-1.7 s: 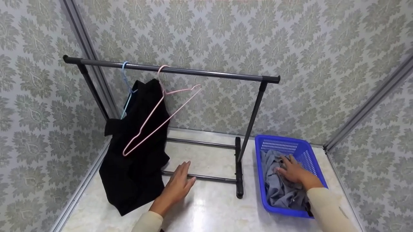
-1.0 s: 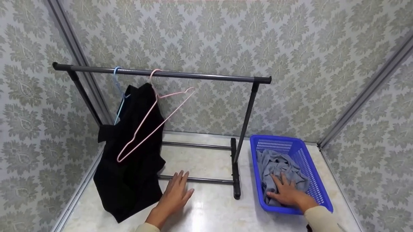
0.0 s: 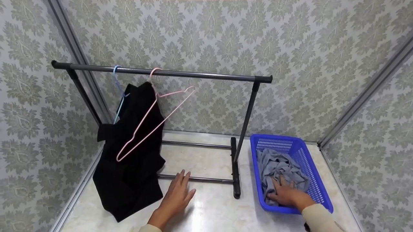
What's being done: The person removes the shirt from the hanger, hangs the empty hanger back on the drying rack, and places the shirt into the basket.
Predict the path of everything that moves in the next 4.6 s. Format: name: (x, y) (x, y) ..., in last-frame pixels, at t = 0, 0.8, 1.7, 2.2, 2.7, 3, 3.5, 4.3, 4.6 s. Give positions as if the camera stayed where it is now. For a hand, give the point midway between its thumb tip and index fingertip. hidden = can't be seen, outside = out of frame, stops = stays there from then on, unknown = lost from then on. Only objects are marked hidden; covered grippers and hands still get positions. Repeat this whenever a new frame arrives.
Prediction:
left hand: (188, 179) (188, 178) (184, 176) (178, 173) (178, 171) (177, 171) (176, 170) (138, 154) (116, 136)
right hand: (265, 184) (266, 172) (264, 175) (267, 170) (271, 162) (267, 167) (263, 172) (234, 172) (228, 171)

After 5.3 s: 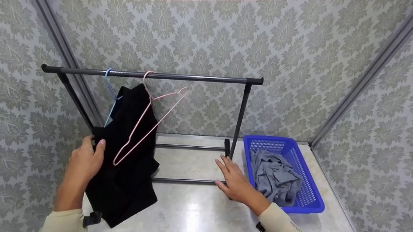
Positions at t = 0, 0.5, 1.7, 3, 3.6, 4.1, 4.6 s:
black shirt: (124, 157) (126, 157) (119, 155) (131, 172) (140, 169) (147, 167) (159, 166)
blue hanger: (114, 106) (114, 107) (105, 104) (124, 131) (159, 144) (177, 141) (182, 132)
left hand: (94, 135) (97, 140) (81, 150) (108, 168) (133, 172) (144, 171) (144, 166)
right hand: (212, 169) (215, 170) (226, 162) (234, 163) (241, 162) (247, 158) (245, 151)

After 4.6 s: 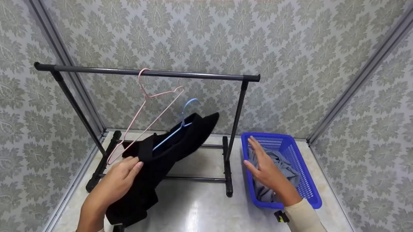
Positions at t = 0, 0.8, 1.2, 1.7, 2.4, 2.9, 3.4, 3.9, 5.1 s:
black shirt: (155, 164) (185, 170) (195, 168) (206, 168) (225, 163) (227, 176) (225, 175) (224, 174) (219, 174)
blue hanger: (179, 130) (212, 135) (225, 136) (233, 136) (243, 129) (239, 138) (240, 137) (245, 137) (257, 136)
left hand: (140, 164) (161, 166) (175, 159) (185, 142) (202, 131) (212, 145) (207, 146) (201, 143) (190, 150)
right hand: (243, 148) (230, 129) (223, 126) (231, 126) (240, 114) (238, 125) (240, 124) (244, 123) (261, 120)

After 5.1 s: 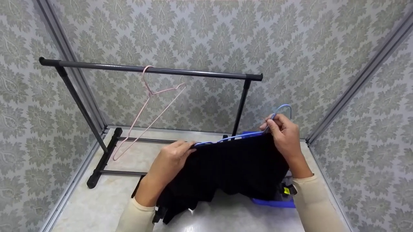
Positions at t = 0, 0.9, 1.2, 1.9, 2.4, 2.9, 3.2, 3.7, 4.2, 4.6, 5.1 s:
black shirt: (221, 171) (220, 174) (218, 175) (219, 177) (219, 179) (218, 180) (217, 180) (218, 177) (215, 179) (201, 183) (197, 183)
blue hanger: (258, 135) (252, 134) (242, 135) (232, 139) (231, 141) (228, 142) (223, 141) (213, 139) (202, 132) (208, 129) (214, 129)
left hand: (192, 147) (188, 150) (186, 154) (193, 143) (194, 149) (187, 150) (183, 150) (174, 148) (163, 147) (167, 144) (174, 144)
right hand: (262, 119) (258, 119) (245, 120) (231, 121) (229, 123) (230, 128) (248, 137) (264, 138) (263, 143) (221, 147) (196, 157)

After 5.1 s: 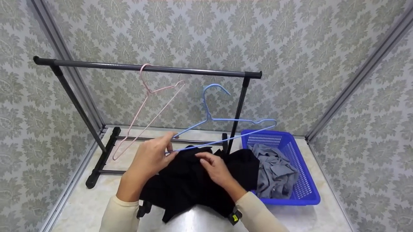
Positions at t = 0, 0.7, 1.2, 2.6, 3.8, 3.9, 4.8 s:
blue hanger: (213, 127) (195, 120) (172, 112) (166, 108) stops
left hand: (173, 144) (156, 146) (134, 144) (153, 129) (178, 174) (177, 175) (182, 178)
right hand: (195, 156) (215, 158) (240, 149) (241, 159) (215, 168) (214, 170) (217, 178)

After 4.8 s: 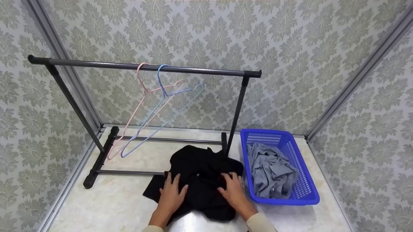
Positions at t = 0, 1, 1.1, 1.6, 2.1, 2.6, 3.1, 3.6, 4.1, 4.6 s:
black shirt: (199, 182) (202, 185) (203, 185) (204, 187) (204, 187) (204, 186) (207, 188) (211, 183) (221, 173) (243, 169)
left hand: (180, 178) (188, 175) (196, 176) (201, 187) (198, 186) (198, 183) (203, 179) (207, 171) (217, 161) (239, 158)
right hand: (216, 178) (209, 177) (208, 178) (212, 176) (209, 181) (207, 178) (211, 172) (216, 164) (227, 154) (250, 150)

